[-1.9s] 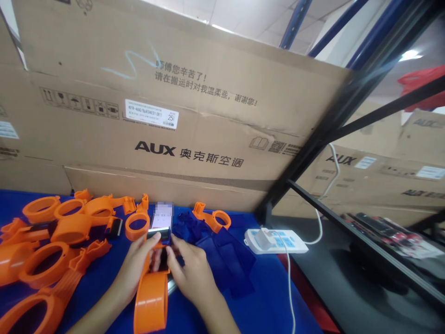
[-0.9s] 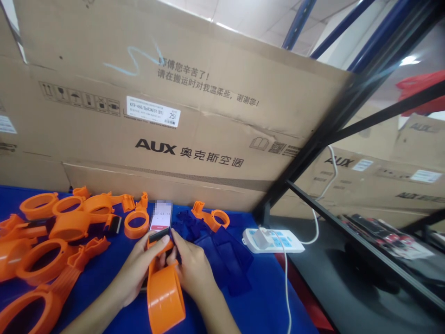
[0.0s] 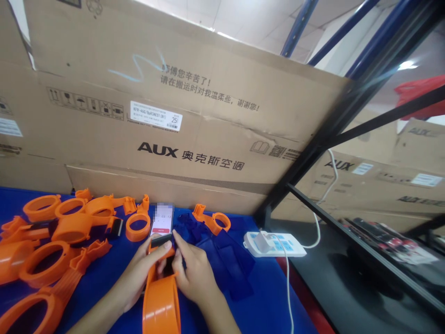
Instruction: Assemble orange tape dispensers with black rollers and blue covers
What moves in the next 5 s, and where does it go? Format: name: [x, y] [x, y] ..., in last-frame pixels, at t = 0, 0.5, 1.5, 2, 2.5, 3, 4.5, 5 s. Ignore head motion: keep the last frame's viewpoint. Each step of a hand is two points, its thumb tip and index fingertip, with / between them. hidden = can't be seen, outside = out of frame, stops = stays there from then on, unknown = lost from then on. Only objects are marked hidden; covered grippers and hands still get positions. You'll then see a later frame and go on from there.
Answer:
orange tape dispenser frame: [161, 292] [160, 293] [152, 290] [158, 291] [119, 269] [121, 266] [112, 257] [126, 256]
black roller piece: [161, 240] [164, 241] [158, 236] [162, 240] [188, 228] [173, 254] [211, 219] [164, 289]
left hand: [170, 241]/[167, 249] [168, 241]/[164, 251] [160, 234]/[162, 243] [167, 239]/[168, 242] [123, 216]/[129, 220] [121, 215]/[126, 222] [104, 216]/[106, 230] unknown
right hand: [179, 253]/[172, 231] [176, 254]/[174, 232] [200, 226]/[201, 221] [173, 251]/[169, 236] [193, 234]/[191, 226] [169, 252]/[164, 250] [214, 226]/[212, 228] [159, 291]/[160, 295]

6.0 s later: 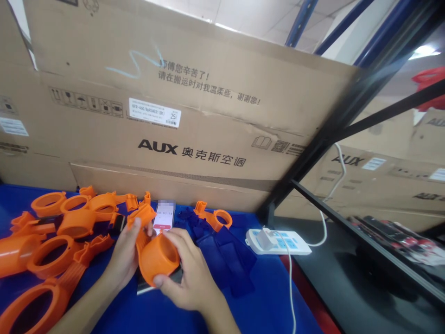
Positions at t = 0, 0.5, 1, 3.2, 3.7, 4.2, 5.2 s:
orange tape dispenser frame: [154, 249] [166, 243] [100, 306] [112, 236] stops
orange tape dispenser frame: [82, 222] [82, 222] [82, 222] hidden [75, 281] [87, 279] [162, 276]
black roller piece: [120, 223] [120, 223] [120, 223] hidden hidden hidden [172, 219]
translucent blue cover: hidden hidden hidden hidden [86, 294] [104, 287] [170, 245]
left hand: [142, 218]/[149, 230] [168, 241]/[166, 220] [90, 290]/[97, 288] unknown
right hand: [156, 281]/[164, 232] [152, 280]/[168, 229] [180, 254]/[180, 226] [137, 293]/[122, 303] [137, 288]/[121, 290] [143, 278]/[132, 271] [177, 236]/[180, 253]

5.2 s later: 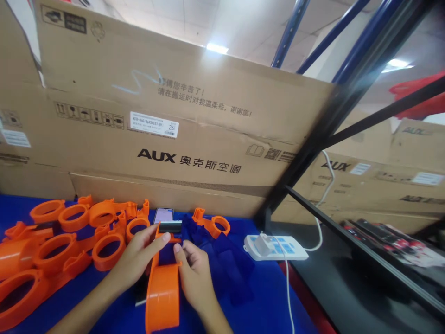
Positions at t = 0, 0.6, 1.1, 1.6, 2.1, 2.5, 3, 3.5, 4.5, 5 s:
orange tape dispenser frame: [162, 283] [158, 281] [155, 285] [152, 284] [145, 274] [140, 267] [142, 270] [153, 276] [159, 291] [160, 294]
black roller piece: [170, 226] [163, 231] [159, 234] [154, 227] [151, 223] [150, 220] [153, 223] [165, 229] [166, 241] [167, 243]
translucent blue cover: [169, 252] [165, 254] [166, 256] [166, 251] [205, 239] [220, 240] [214, 256] hidden hidden hidden
left hand: [170, 232]/[175, 224] [163, 237]/[169, 227] [160, 237]/[166, 232] [152, 231]/[161, 232] unknown
right hand: [175, 243]/[178, 260] [173, 247]/[176, 264] [175, 247]/[177, 267] [173, 243]/[180, 265] [215, 225]/[212, 230] [227, 231]/[224, 229] [214, 245]/[216, 245] [181, 244]/[184, 222] [177, 254]/[177, 260] [180, 254]/[178, 261]

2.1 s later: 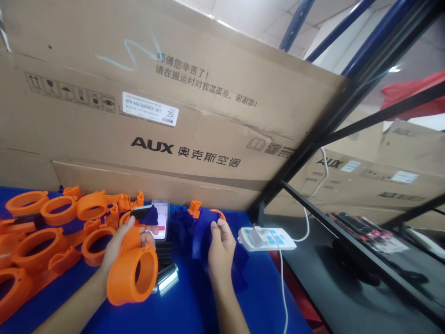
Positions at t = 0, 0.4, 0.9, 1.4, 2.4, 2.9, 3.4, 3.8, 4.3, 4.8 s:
orange tape dispenser frame: [141, 272] [135, 265] [138, 267] [149, 273] [156, 288] [157, 291] [147, 280] [167, 284] [161, 288] [157, 288]
black roller piece: [147, 218] [145, 215] [149, 217] [162, 225] [163, 236] [164, 238] [160, 229] [164, 233] stops
translucent blue cover: [204, 234] [217, 235] [211, 250] hidden hidden hidden hidden hidden hidden hidden
right hand: [214, 221]/[211, 225] [225, 226]/[221, 224] [211, 239]/[213, 239] [179, 241]/[182, 217] [174, 249]/[174, 256] [177, 250]/[176, 257] [172, 245]/[169, 236] [177, 247]/[172, 225] [178, 249]/[171, 227] [176, 244]/[170, 228]

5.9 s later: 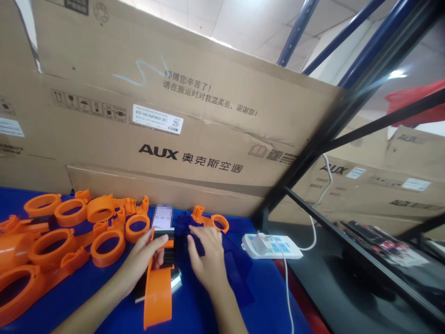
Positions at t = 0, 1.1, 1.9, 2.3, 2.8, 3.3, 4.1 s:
orange tape dispenser frame: [158, 283] [124, 250] [148, 273] [160, 285] [163, 291] [154, 280] [135, 258]
black roller piece: [164, 233] [175, 241] [173, 255] [175, 231] [179, 235] [192, 230] [174, 284]
left hand: [167, 235]/[162, 244] [135, 209]/[136, 225] unknown
right hand: [192, 237]/[188, 229] [179, 246]/[177, 240] [172, 256]/[168, 252] [184, 238]/[182, 232] [186, 238]/[186, 240] [200, 231]/[200, 233] [165, 292]/[165, 292]

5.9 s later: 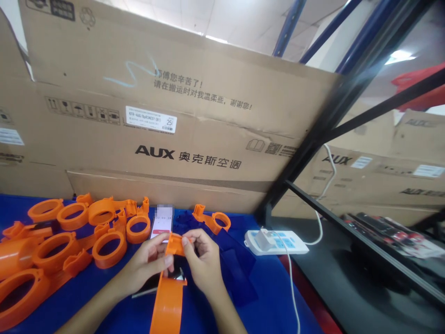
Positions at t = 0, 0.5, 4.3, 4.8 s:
orange tape dispenser frame: [168, 290] [133, 304] [73, 312] [73, 312]
orange tape dispenser with black roller: hidden outside [150, 303] [149, 302]
orange tape dispenser with black roller: [17, 254] [17, 254] [17, 254] [3, 251]
left hand: [173, 254]/[179, 236] [127, 298]/[138, 255] unknown
right hand: [186, 237]/[183, 239] [185, 240]/[178, 244] [169, 251]/[169, 239] [166, 251]/[167, 239]

